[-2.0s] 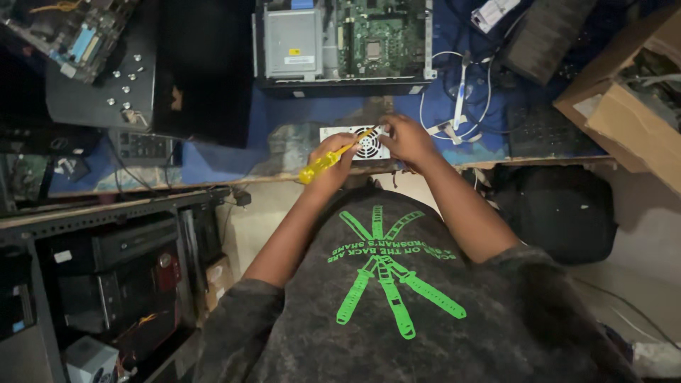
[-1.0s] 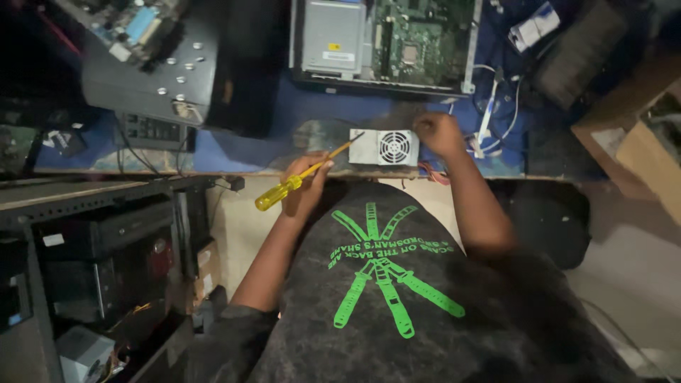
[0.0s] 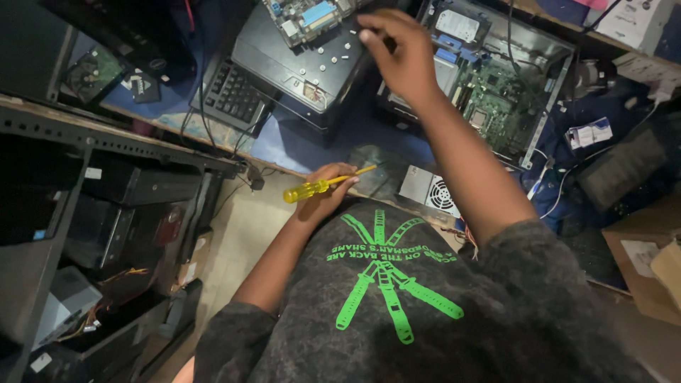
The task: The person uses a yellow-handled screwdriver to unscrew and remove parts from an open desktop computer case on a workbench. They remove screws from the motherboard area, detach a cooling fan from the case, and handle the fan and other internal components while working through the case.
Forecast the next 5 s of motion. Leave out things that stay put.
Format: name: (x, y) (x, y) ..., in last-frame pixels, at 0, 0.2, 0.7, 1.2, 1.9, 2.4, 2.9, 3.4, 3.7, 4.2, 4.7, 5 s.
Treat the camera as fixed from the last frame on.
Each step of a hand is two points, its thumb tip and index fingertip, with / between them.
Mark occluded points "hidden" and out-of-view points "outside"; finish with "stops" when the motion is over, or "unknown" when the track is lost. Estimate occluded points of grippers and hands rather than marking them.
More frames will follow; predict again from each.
yellow-handled screwdriver: (325, 185) (333, 182) (449, 178) (479, 203) (480, 209) (485, 218) (490, 216) (484, 208) (481, 217) (497, 209) (491, 212) (499, 224)
white square fan grille: (443, 195) (443, 195) (443, 195) (443, 195) (443, 195) (441, 190) (436, 184) (435, 184) (438, 181) stops
left hand: (357, 179)/(351, 172) (365, 177)/(359, 172) (431, 192)/(435, 177) (450, 209)/(461, 198) (457, 212)/(463, 199) (409, 190)/(419, 181) (403, 198)/(423, 179) (403, 207)/(418, 179) (411, 207)/(420, 178) stops
right hand: (366, 35)/(367, 20) (398, 81)/(402, 71) (442, 186)/(457, 158) (472, 206)/(488, 188) (474, 213)/(486, 192) (507, 230)/(477, 222) (519, 223)/(489, 232) (502, 195)/(490, 203) (499, 193)/(472, 224) (517, 217)/(483, 206) (510, 219)/(490, 205) (510, 236)/(490, 214)

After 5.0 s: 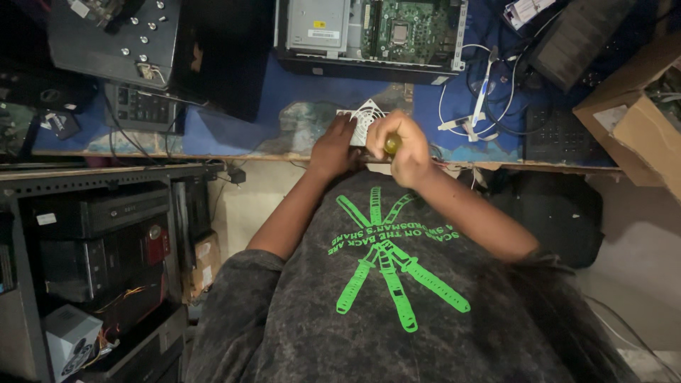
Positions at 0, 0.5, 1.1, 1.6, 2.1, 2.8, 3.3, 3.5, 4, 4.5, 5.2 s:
yellow-handled screwdriver: (390, 145) (386, 144) (395, 136) (392, 132) (392, 139) (381, 135) (379, 138) (382, 135) (363, 137) (344, 159) (327, 163)
left hand: (357, 152)/(354, 117) (358, 153)/(353, 117) (358, 154)/(355, 118) (358, 152)/(355, 118) (359, 152)/(353, 116) (372, 148)/(368, 135) (373, 148)/(368, 136) (373, 148)/(369, 133) (374, 147)/(362, 139) (366, 153)/(356, 150) (363, 149)/(345, 149)
right hand: (400, 154)/(383, 136) (405, 136)/(375, 143) (416, 127)/(382, 135) (414, 131)/(381, 137) (417, 135)/(382, 134) (379, 153)/(376, 131) (370, 153)/(370, 121) (365, 148)/(376, 110) (380, 127)/(376, 118) (370, 153)/(371, 143) (369, 149)/(371, 144)

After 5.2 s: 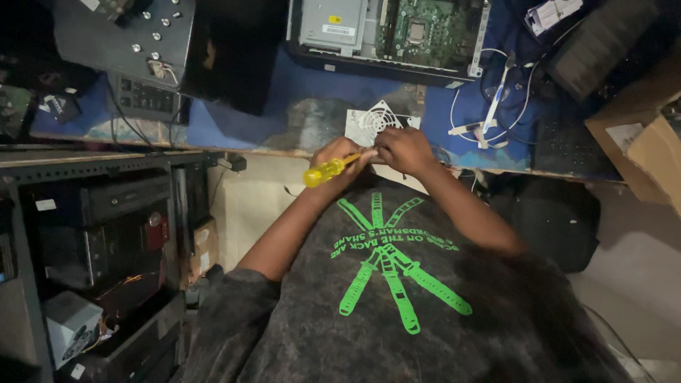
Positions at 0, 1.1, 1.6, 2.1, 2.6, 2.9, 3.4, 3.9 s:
yellow-handled screwdriver: (336, 166) (275, 166) (253, 164) (253, 155) (278, 140) (284, 136) (295, 119) (323, 130)
white square fan grille: (380, 119) (380, 119) (380, 119) (380, 119) (379, 115) (379, 117) (412, 105) (566, 92)
small silver screw: (376, 149) (348, 86) outside hidden hidden hidden hidden hidden
left hand: (374, 154)/(356, 153) (313, 152)/(303, 145) (286, 147)/(276, 141) (287, 140)/(280, 130) (314, 137)/(309, 130) (318, 138)/(314, 133) (328, 130)/(326, 125) (336, 135)/(337, 135)
right hand: (378, 151)/(379, 145) (352, 89)/(351, 84) outside (347, 37)/(346, 35) (377, 125)/(394, 103) (384, 124)/(396, 108) (431, 108)/(429, 107) (564, 100)/(565, 99)

